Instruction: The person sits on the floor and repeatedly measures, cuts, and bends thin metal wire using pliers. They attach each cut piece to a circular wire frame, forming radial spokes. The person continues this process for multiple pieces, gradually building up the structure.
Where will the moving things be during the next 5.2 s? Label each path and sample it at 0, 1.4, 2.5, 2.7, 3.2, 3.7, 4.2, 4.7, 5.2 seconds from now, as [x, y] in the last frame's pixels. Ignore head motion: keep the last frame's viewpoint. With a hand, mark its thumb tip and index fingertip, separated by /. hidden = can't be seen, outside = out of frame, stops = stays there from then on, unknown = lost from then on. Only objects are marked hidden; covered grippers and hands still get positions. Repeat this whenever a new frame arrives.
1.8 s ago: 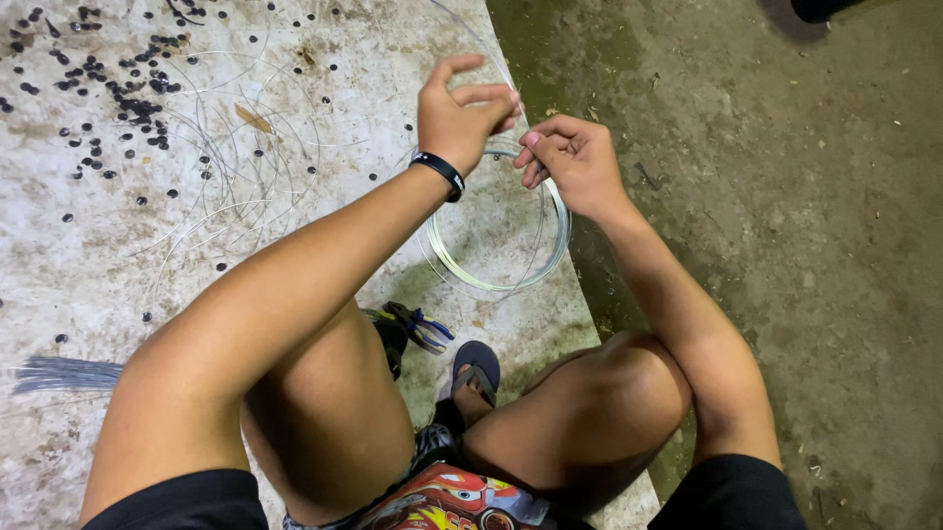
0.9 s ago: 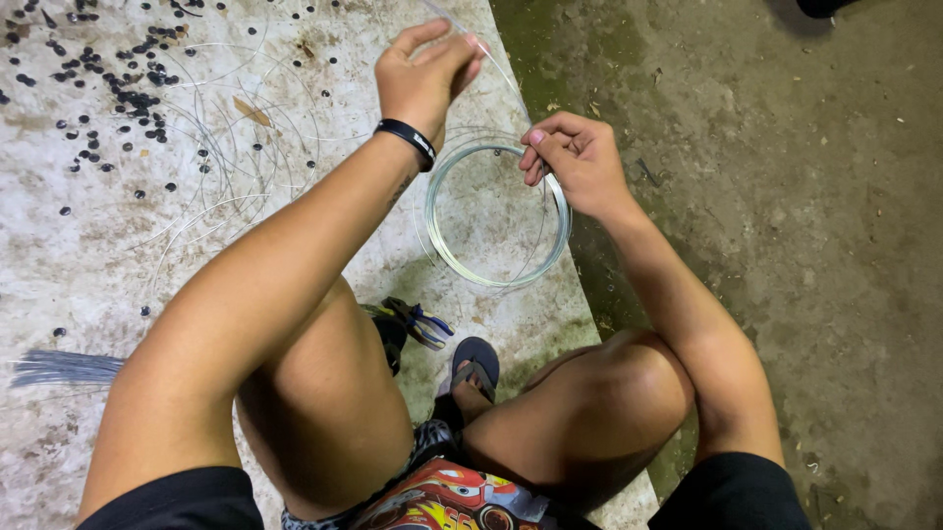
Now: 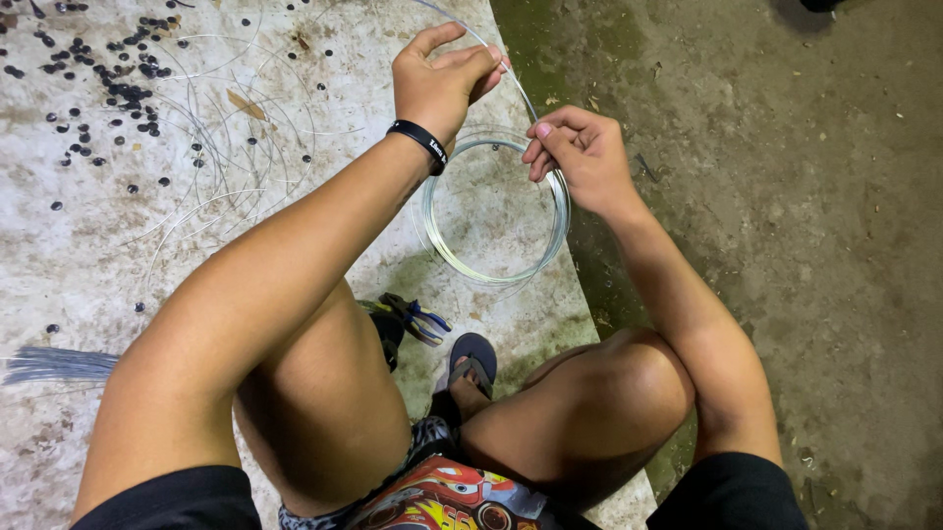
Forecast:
blue-handled cutting pliers: [417, 318] [417, 318] [414, 307] [423, 274] [471, 232] [488, 221] [495, 217] stops
coil of silver wire: [494, 209] [481, 195] [462, 176] [474, 172] [495, 178] [500, 188] stops
length of thin wire: [501, 62] [497, 186] [468, 168] [464, 170] [453, 175] [460, 178] stops
left hand: [490, 55]/[463, 29] [491, 188]/[484, 188] [458, 157]/[449, 165] [458, 160]/[453, 163] [468, 173]/[466, 175] [479, 179]/[472, 181] stops
right hand: [541, 129]/[530, 137] [499, 195]/[498, 200] [407, 300]/[421, 274] [410, 261]/[414, 246] [449, 216]/[473, 191] [467, 210]/[490, 182] [475, 209]/[494, 182] stops

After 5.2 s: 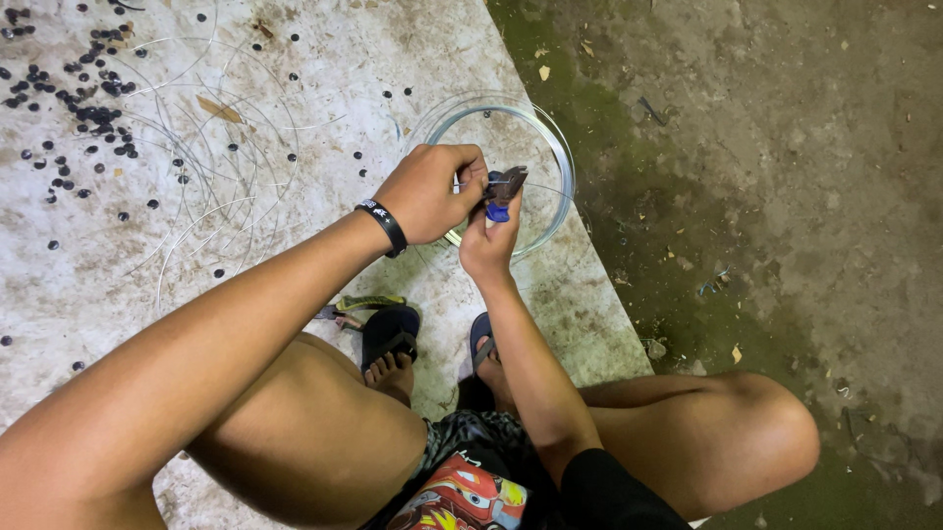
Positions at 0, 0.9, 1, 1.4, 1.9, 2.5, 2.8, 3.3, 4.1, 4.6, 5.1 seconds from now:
blue-handled cutting pliers: [501, 199] [504, 201] [504, 201] [484, 197] [463, 203] [465, 204] [447, 223] [445, 306] stops
length of thin wire: [455, 180] [443, 174] [439, 172] [434, 136] hidden hidden hidden hidden [350, 107] [358, 93] [460, 119]
left hand: [481, 180]/[475, 181] [471, 182]/[466, 183] [465, 173]/[460, 177] [451, 135]/[439, 124] [451, 186]/[466, 159] [462, 195]/[464, 179] [447, 186]/[450, 169] [446, 181]/[457, 172] [338, 120]/[362, 101] [372, 85]/[374, 101] [470, 111]/[496, 122]
right hand: [478, 201]/[493, 168] [480, 189]/[485, 188] [477, 188]/[482, 189] [460, 193]/[467, 190] [448, 212]/[453, 197] [434, 211]/[455, 189] [433, 220]/[439, 192] [411, 256]/[419, 237] [520, 197]/[511, 203] [531, 188]/[514, 180] [509, 191]/[497, 177]

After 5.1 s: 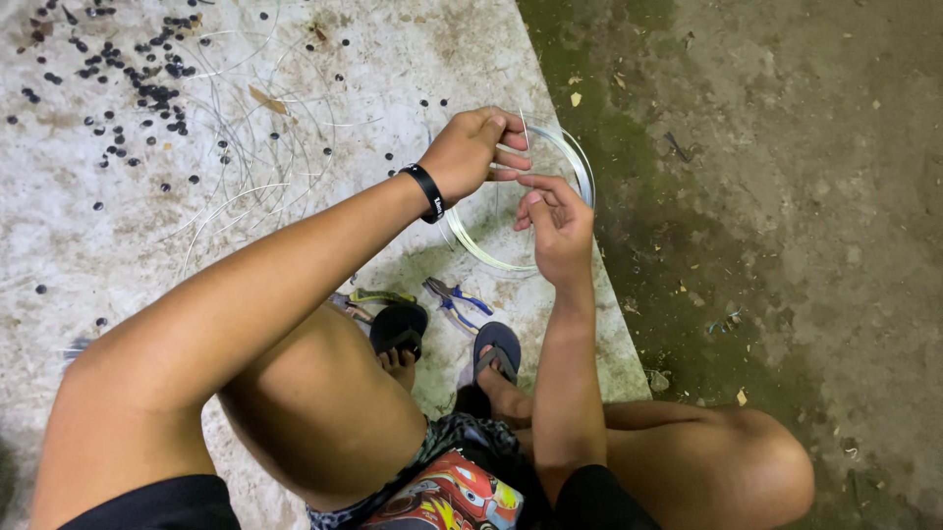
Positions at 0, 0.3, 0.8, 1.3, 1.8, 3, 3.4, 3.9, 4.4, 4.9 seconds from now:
length of thin wire: [491, 125] [496, 113] [509, 141] [513, 152] [515, 162] [529, 176] stops
left hand: [501, 117]/[523, 131] [500, 107]/[525, 113] [514, 122]/[525, 104] [512, 120]/[504, 68] [518, 128]/[511, 88] [533, 135]/[530, 110] [536, 146]/[533, 113] [531, 145]/[525, 110] stops
right hand: [529, 194]/[520, 181] [518, 198]/[510, 182] [507, 206]/[499, 191] [509, 207]/[501, 193] [523, 198]/[515, 179] [524, 195]/[515, 185] [525, 199]/[514, 189] [528, 197]/[531, 168] stops

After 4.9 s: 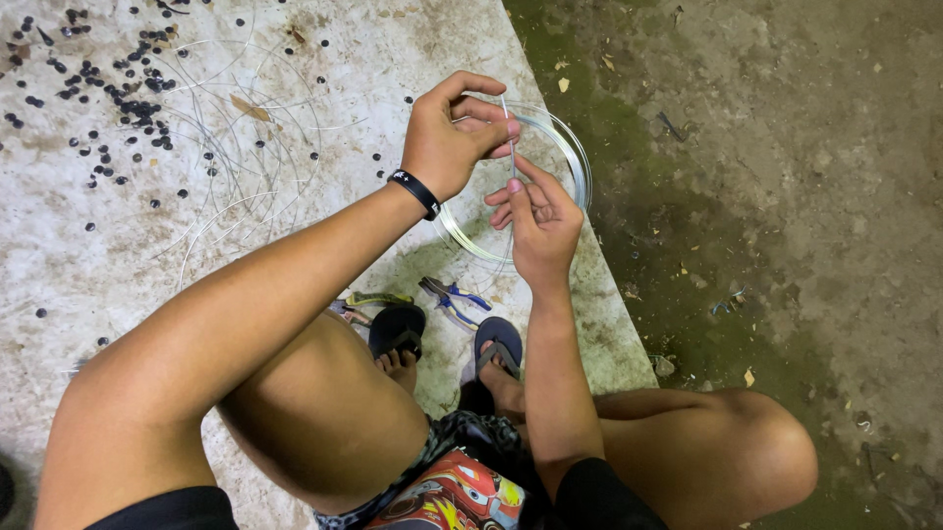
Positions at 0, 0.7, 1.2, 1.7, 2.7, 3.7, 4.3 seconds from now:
length of thin wire: [513, 162] [463, 126] [503, 123] [480, 123] [479, 122] [470, 187] [368, 145]
left hand: [512, 127]/[502, 92] [425, 54]/[402, 23] [502, 148]/[500, 130] [465, 82]/[460, 65] [475, 99]/[474, 86] [471, 191]/[469, 176] [457, 206]/[452, 202]
right hand: [510, 186]/[512, 156] [481, 194]/[473, 192] [504, 174]/[497, 171] [491, 184]/[482, 183] [486, 182]/[478, 176] [474, 196]/[467, 201] [485, 211]/[476, 211]

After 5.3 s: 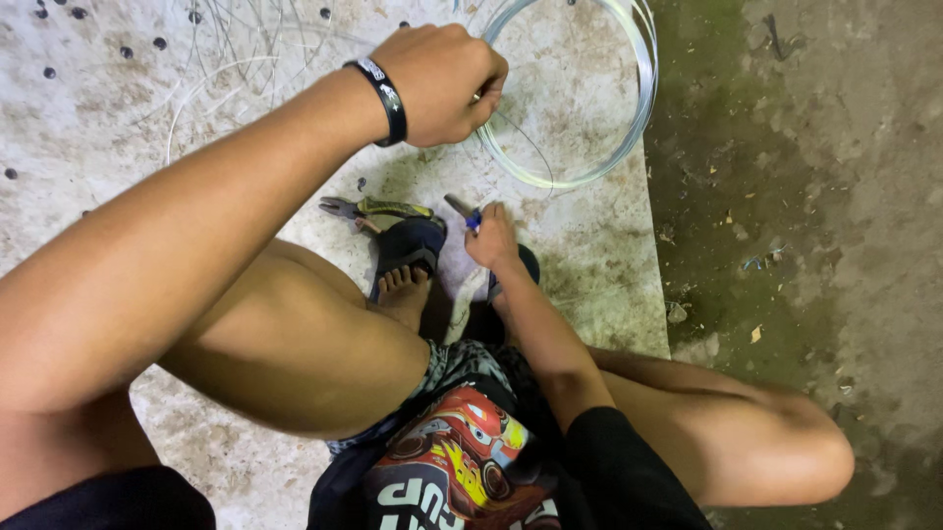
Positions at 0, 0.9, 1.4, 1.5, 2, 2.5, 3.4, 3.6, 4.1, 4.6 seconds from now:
blue-handled cutting pliers: [470, 216] [505, 158] [544, 146] [546, 143] [552, 143] [561, 145] [576, 148] [577, 145] [568, 133] [549, 127]
coil of silver wire: [566, 91] [592, 91] stops
length of thin wire: [302, 44] [346, 50] [369, 77] [367, 75] [375, 77] [387, 84] [401, 103] [390, 118] hidden hidden
left hand: [483, 96]/[481, 98] [521, 116]/[510, 114] [541, 124]/[527, 124] [542, 124]/[528, 124] [548, 124]/[536, 124] [556, 126]/[546, 126] [571, 124]/[560, 125] [578, 120]/[563, 121] [560, 77]/[573, 51] [527, 110]/[572, 59]
right hand: [461, 226]/[480, 199] [478, 143]/[512, 109] [513, 122]/[550, 93] [513, 121]/[549, 91] [516, 117]/[545, 90] [523, 118]/[540, 108] [556, 105]/[548, 121] [542, 102]/[547, 119] [530, 98]/[540, 116] [509, 107]/[520, 109]

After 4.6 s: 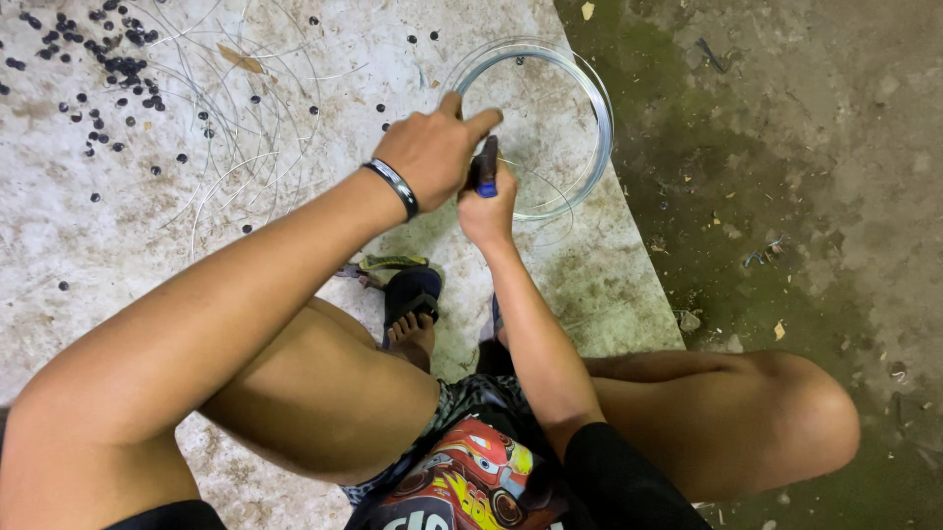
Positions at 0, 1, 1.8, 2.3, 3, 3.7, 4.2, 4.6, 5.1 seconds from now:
blue-handled cutting pliers: [486, 172] [459, 204] [447, 291] stops
coil of silver wire: [528, 134] [527, 132] [519, 131] [505, 133] [511, 134] [511, 139] [504, 140] stops
length of thin wire: hidden hidden hidden hidden [433, 93] [418, 98] [209, 13] [269, 17] [432, 90]
left hand: [463, 163]/[490, 118] [465, 172]/[481, 138] [442, 140]/[465, 124] [455, 133]/[458, 118] [436, 99]/[435, 94] [419, 114]/[422, 109] [224, 32]/[219, 19] [298, 34]/[276, 44] [444, 88]/[455, 89]
right hand: [459, 162]/[469, 162] [433, 187]/[444, 157] [554, 209]/[556, 215] [495, 162]/[490, 155] [522, 153]/[518, 150] [521, 158]/[516, 156] [541, 139]/[539, 138] [532, 141]/[527, 139] [460, 155]/[453, 156]

